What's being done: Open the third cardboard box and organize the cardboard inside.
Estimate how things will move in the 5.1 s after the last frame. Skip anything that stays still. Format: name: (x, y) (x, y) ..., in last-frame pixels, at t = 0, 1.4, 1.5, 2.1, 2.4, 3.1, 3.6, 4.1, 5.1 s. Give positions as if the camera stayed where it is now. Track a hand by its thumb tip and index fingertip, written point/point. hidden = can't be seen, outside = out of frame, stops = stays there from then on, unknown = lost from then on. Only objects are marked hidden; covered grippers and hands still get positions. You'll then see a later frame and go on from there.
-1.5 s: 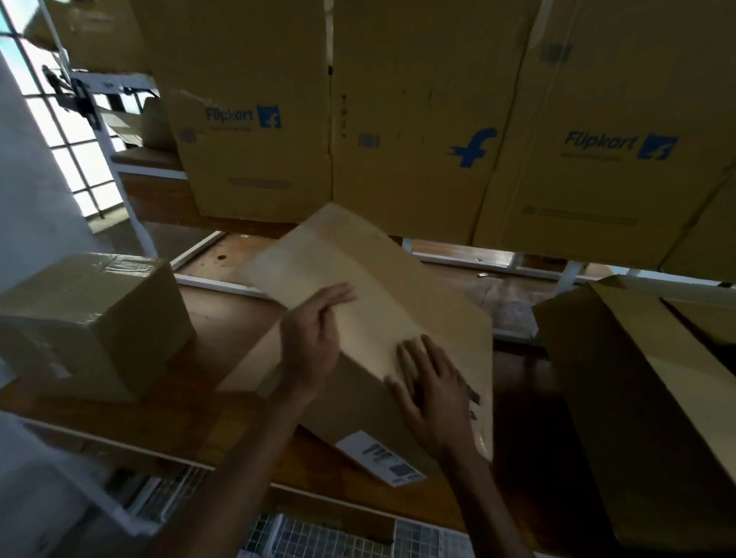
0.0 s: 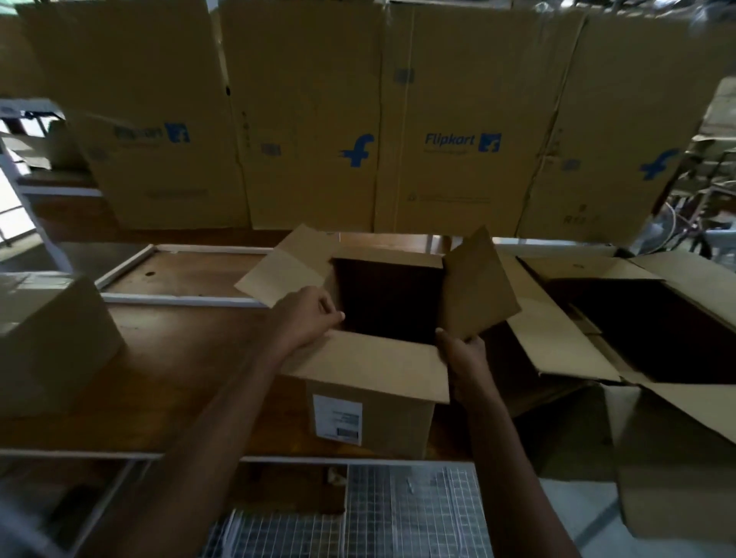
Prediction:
cardboard box with white label: (379, 345) (457, 314) (532, 275) outside outside outside outside outside (726, 340)
left hand: (341, 314)/(335, 317) (348, 256)/(326, 206) (434, 210)/(405, 137) outside outside (720, 295)/(691, 258) (670, 339)/(645, 303) (657, 336)/(612, 303) (700, 334)/(685, 305)
right hand: (438, 329)/(443, 330) (575, 264)/(550, 289) (675, 227)/(627, 250) outside outside outside outside outside outside

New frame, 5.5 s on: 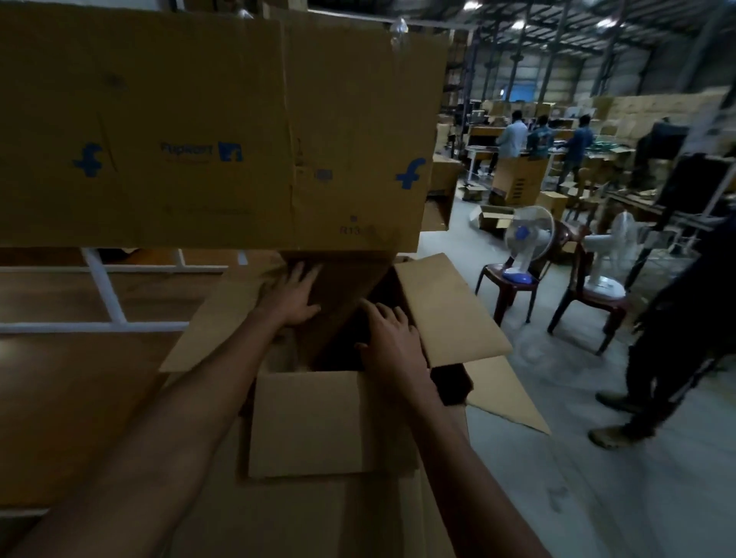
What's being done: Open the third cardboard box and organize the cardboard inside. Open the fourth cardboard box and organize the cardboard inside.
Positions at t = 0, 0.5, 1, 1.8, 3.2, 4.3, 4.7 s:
cardboard box with white label: (333, 345) (337, 345) (341, 344) (321, 357) hidden hidden hidden
left hand: (319, 307)/(316, 263) (324, 289)/(319, 254) (326, 301)/(318, 264) (264, 353)/(254, 327) outside outside outside
right hand: (358, 342)/(365, 294) (357, 331)/(373, 285) (355, 334)/(373, 291) (316, 332)/(336, 304) outside outside outside

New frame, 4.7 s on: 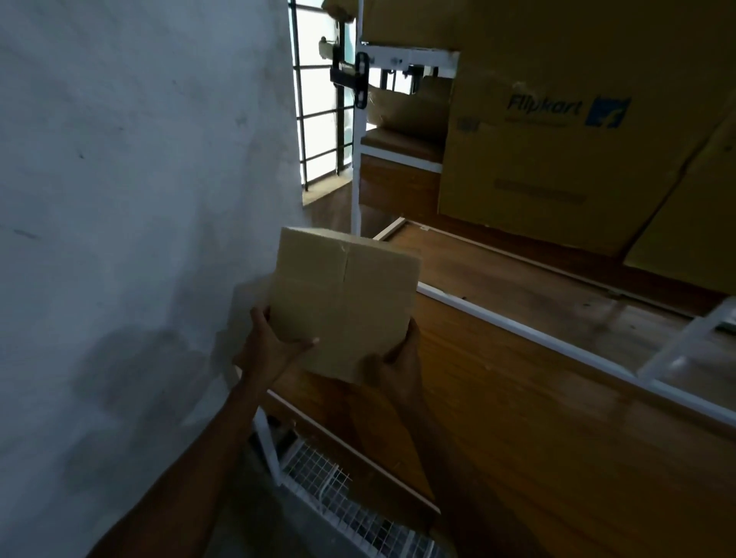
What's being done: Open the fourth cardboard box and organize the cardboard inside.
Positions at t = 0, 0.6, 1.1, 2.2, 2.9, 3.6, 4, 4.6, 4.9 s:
plain taped cardboard box: (343, 305) (349, 338) (362, 306) (368, 326) (373, 335) (375, 329) (383, 332) (405, 344) (468, 351)
left hand: (322, 338)/(272, 312) (274, 284)/(284, 299) (307, 325)/(307, 307) (299, 304)/(315, 308) (367, 350)/(322, 296) (380, 343)/(399, 306) (355, 312)/(348, 288) (340, 330)/(327, 344) (437, 374)/(417, 399)
right hand: (360, 348)/(403, 314) (426, 313)/(413, 327) (394, 341)/(422, 319) (429, 325)/(430, 308) (378, 357)/(423, 299) (414, 343)/(447, 305) (446, 337)/(433, 357) (511, 375)/(499, 397) (665, 440)/(647, 455)

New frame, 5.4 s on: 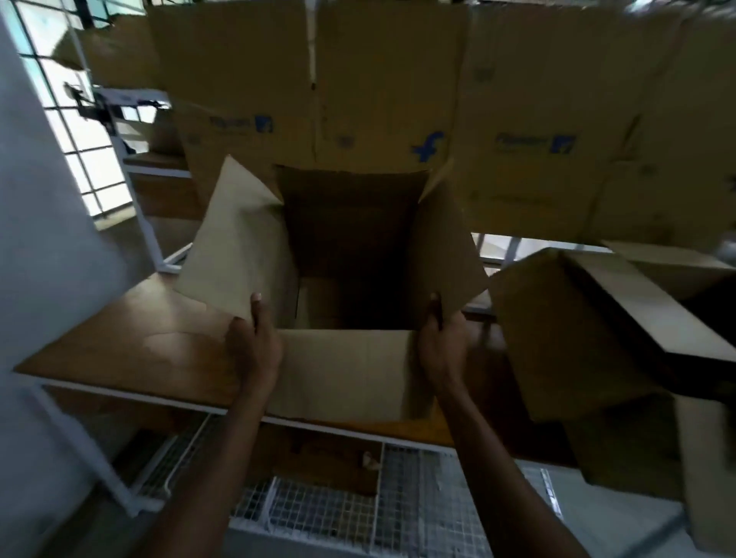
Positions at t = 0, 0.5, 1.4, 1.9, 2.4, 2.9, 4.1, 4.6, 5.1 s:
plain taped cardboard box: (348, 299) (528, 258) outside outside outside outside outside outside outside
left hand: (254, 294)/(269, 322) (411, 231)/(434, 258) outside outside outside (732, 272)/(714, 293) outside/(714, 260) outside outside/(696, 234)
right hand: (434, 299)/(424, 322) (671, 263)/(640, 280) outside outside outside outside outside outside outside

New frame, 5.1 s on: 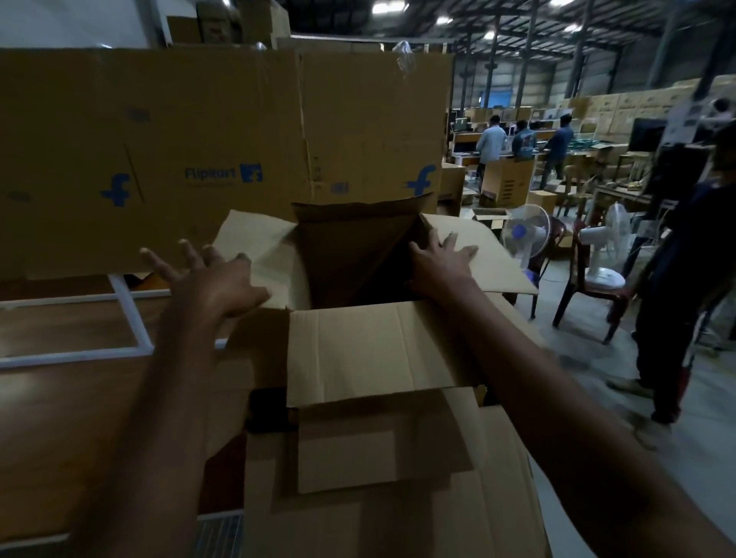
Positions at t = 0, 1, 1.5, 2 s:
plain taped cardboard box: (362, 299) (365, 338) stops
left hand: (265, 286)/(242, 255) (337, 311)/(331, 283) (339, 298)/(333, 262) (329, 314)/(317, 276)
right hand: (407, 286)/(410, 241) (391, 301)/(403, 263) (391, 302)/(404, 261) (383, 298)/(393, 257)

